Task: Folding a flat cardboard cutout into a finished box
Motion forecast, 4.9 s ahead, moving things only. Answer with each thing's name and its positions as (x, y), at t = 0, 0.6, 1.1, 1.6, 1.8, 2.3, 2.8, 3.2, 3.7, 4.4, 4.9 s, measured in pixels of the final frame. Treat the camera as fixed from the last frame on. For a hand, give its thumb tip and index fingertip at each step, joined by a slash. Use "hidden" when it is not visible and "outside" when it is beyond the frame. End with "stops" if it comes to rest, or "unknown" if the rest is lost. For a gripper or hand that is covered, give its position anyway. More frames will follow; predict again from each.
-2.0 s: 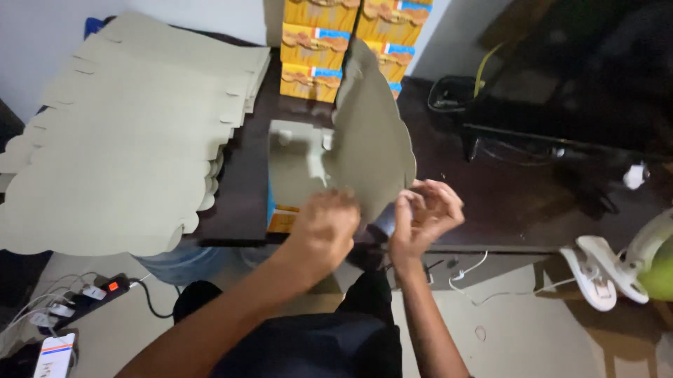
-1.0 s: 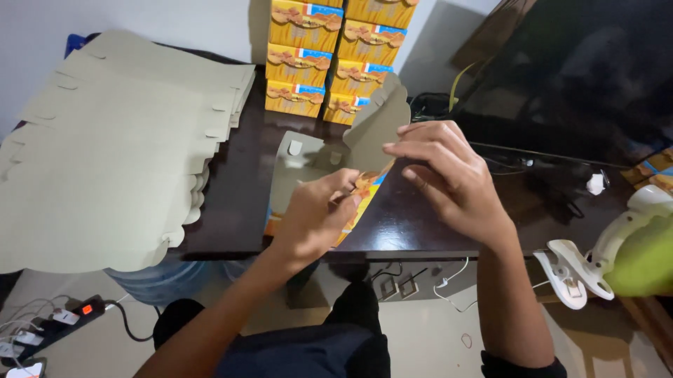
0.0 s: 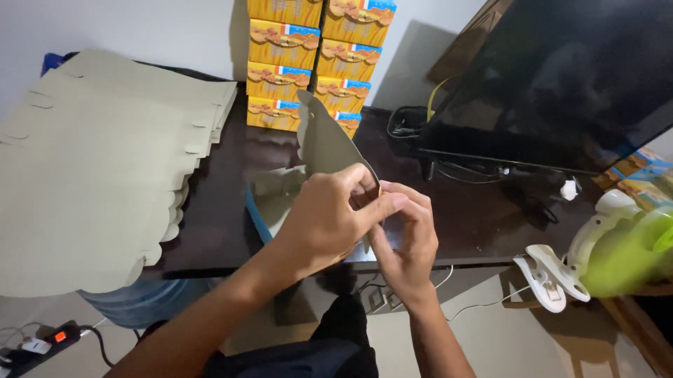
yellow and blue cardboard martabak box: (313, 184) (315, 191) (319, 192) (318, 199) (315, 200) (312, 201) (302, 204) (294, 212) (295, 203) (283, 192) (302, 189)
left hand: (398, 199)/(371, 203) (364, 188)/(357, 198) (368, 208)/(368, 202) (372, 210)/(369, 208) (369, 209)/(367, 209) (370, 208)/(365, 208) (361, 204)/(363, 209) (360, 224)/(375, 212) (365, 213)/(360, 195) (333, 193)/(319, 195) (360, 215)/(343, 216)
right hand: (366, 219)/(389, 200) (371, 214)/(384, 199) (391, 214)/(400, 210) (385, 211)/(386, 214) (380, 209)/(380, 209) (377, 207)/(379, 210) (372, 207)/(372, 211) (378, 208)/(378, 212) (361, 213)/(366, 196) (311, 249)/(333, 206) (346, 221)/(342, 208)

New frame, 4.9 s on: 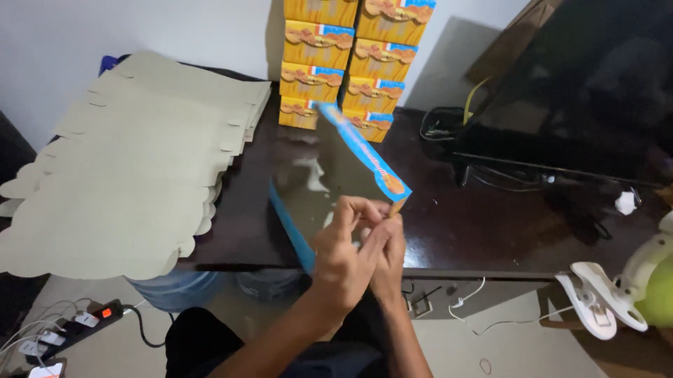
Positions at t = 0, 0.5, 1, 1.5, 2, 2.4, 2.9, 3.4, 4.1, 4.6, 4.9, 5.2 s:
yellow and blue cardboard martabak box: (331, 187) (351, 194) (352, 207) (336, 173) (333, 179) (314, 178) (299, 179) (291, 179) (306, 175) (299, 177) (308, 176) (306, 173)
left hand: (389, 217)/(373, 217) (275, 195)/(269, 153) (295, 199)/(289, 184) (324, 247)/(310, 250) (412, 172)/(404, 171) (408, 166)/(385, 164) (369, 187)/(360, 193) (349, 201)/(354, 211) (375, 209)/(375, 203) (378, 212)/(364, 193) (363, 190)/(360, 186) (364, 181)/(364, 196)
right hand: (374, 222)/(371, 208) (393, 181)/(397, 160) (309, 281)/(322, 231) (376, 223)/(367, 206) (388, 188)/(392, 191) (394, 187)/(398, 188) (370, 210)/(375, 210) (361, 215)/(366, 215) (373, 212)/(380, 214) (367, 213)/(398, 198) (346, 219)/(380, 189) (360, 225)/(371, 204)

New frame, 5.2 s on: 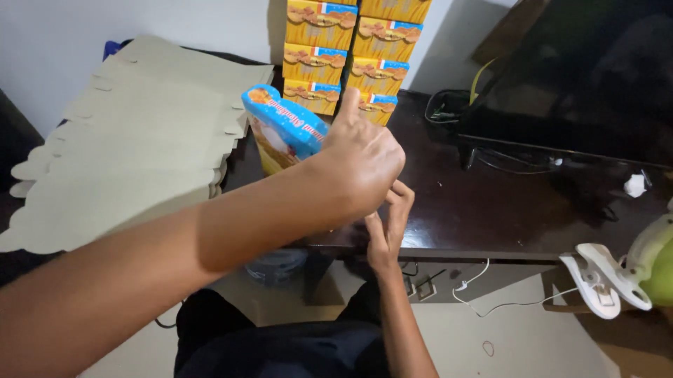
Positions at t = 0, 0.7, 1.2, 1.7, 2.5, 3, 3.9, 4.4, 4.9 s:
yellow and blue cardboard martabak box: (310, 158) (318, 162) (329, 165) (314, 176) (319, 183) (331, 185) (306, 149) (309, 158) (332, 163)
left hand: (368, 164)/(368, 179) (396, 154)/(399, 159) (304, 137)/(277, 106) (292, 166)/(277, 145) (289, 174)/(244, 137) (277, 185)/(267, 161) (313, 172)/(285, 136) (293, 156)/(273, 122) (315, 205)/(293, 128)
right hand: (365, 210)/(375, 189) (344, 211)/(368, 197) (378, 187)/(378, 190) (360, 178)/(365, 150) (368, 160)/(357, 142) (372, 170)/(382, 152) (351, 134)/(345, 116) (369, 144)/(363, 142) (377, 145)/(372, 150)

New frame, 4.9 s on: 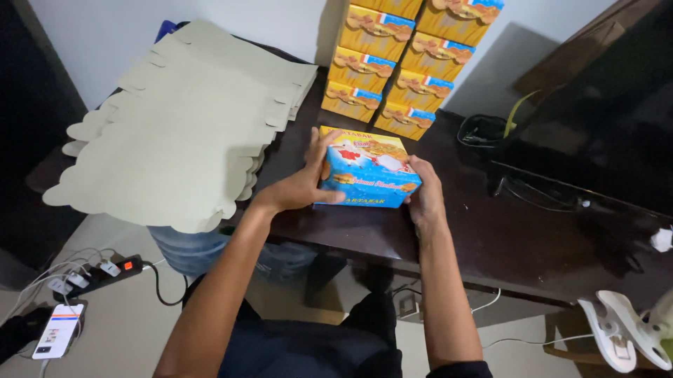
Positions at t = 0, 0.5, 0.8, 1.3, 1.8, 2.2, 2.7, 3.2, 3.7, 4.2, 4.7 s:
yellow and blue cardboard martabak box: (368, 168) (369, 166) (376, 168) (376, 163) (381, 168) (390, 174) (381, 167) (367, 156) (364, 156) (358, 155) (359, 151)
left hand: (349, 206)/(339, 128) (352, 198)/(335, 131) (347, 197)/(343, 136) (346, 200)/(338, 136) (351, 198)/(343, 135) (352, 200)/(352, 137) (346, 187)/(336, 132) (324, 167)/(336, 134) (340, 170)/(336, 134) (326, 165)/(332, 137) (340, 163)/(327, 136)
right hand: (413, 156)/(406, 161) (431, 151)/(415, 142) (439, 150)/(420, 139) (430, 161)/(426, 133) (429, 157)/(421, 136) (449, 153)/(429, 135) (424, 157)/(420, 132) (407, 175)/(412, 141) (404, 174)/(409, 143) (419, 158)/(408, 148) (380, 172)/(392, 142)

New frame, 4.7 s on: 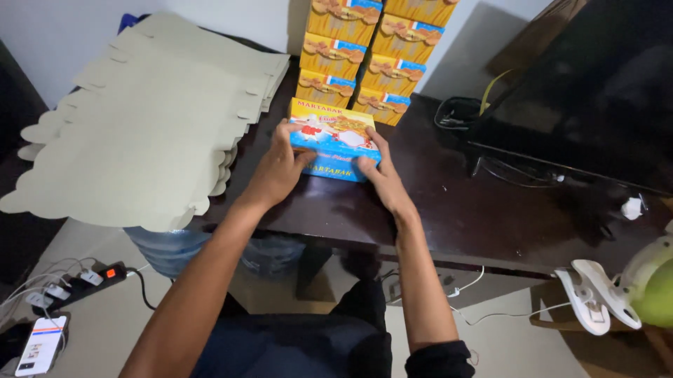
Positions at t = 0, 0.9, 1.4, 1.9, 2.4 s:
yellow and blue cardboard martabak box: (334, 140) (333, 137) (320, 133) (341, 148) (345, 148)
left hand: (317, 153)/(301, 126) (326, 171)/(290, 113) (315, 123)/(264, 107) (288, 118)/(286, 135) (336, 199)/(310, 118)
right hand: (357, 159)/(367, 128) (344, 186)/(382, 128) (349, 201)/(353, 165) (350, 191)/(402, 142) (361, 191)/(411, 148)

